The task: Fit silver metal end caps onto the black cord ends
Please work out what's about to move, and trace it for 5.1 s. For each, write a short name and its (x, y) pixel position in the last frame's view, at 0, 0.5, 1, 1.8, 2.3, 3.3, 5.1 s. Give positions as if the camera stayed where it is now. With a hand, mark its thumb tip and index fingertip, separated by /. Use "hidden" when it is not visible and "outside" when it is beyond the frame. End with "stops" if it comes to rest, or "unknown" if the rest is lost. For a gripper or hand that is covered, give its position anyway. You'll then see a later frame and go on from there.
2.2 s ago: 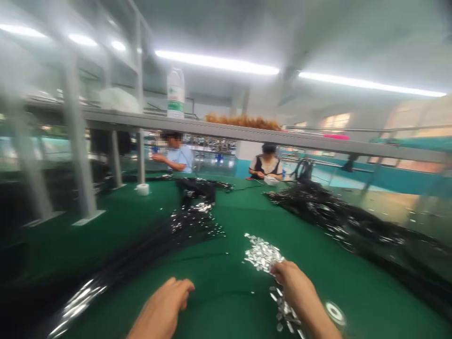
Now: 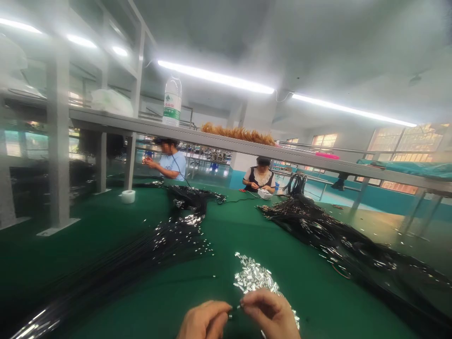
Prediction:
black cord: (230, 311) hidden hidden (224, 298) (226, 304) (228, 307) hidden
silver metal end cap: (239, 306) hidden hidden (229, 315) (228, 315) hidden hidden
right hand: (243, 304)/(244, 305) (242, 308)/(245, 312) (262, 315)/(256, 307) (254, 302)/(246, 298) (259, 299)/(248, 293) (246, 301)/(244, 292) unknown

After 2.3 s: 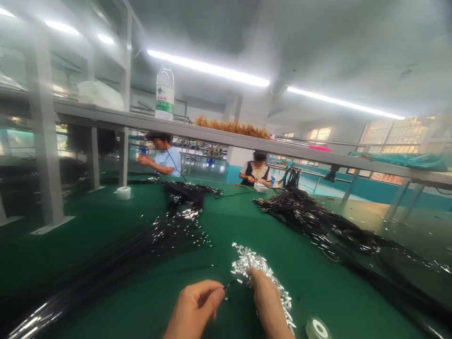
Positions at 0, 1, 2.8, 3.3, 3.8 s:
black cord: (224, 289) (226, 292) hidden hidden (28, 329)
right hand: (255, 284)/(245, 279) (243, 286)/(241, 278) unknown

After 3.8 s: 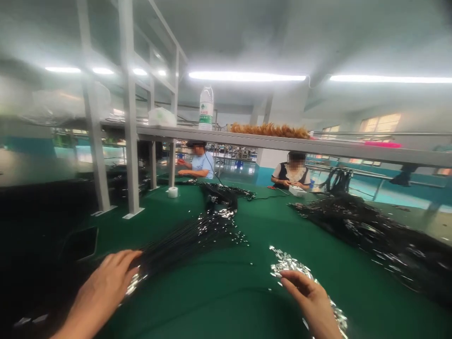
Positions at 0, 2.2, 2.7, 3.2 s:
black cord: (222, 294) hidden hidden (263, 299)
silver metal end cap: (280, 275) hidden hidden (267, 296)

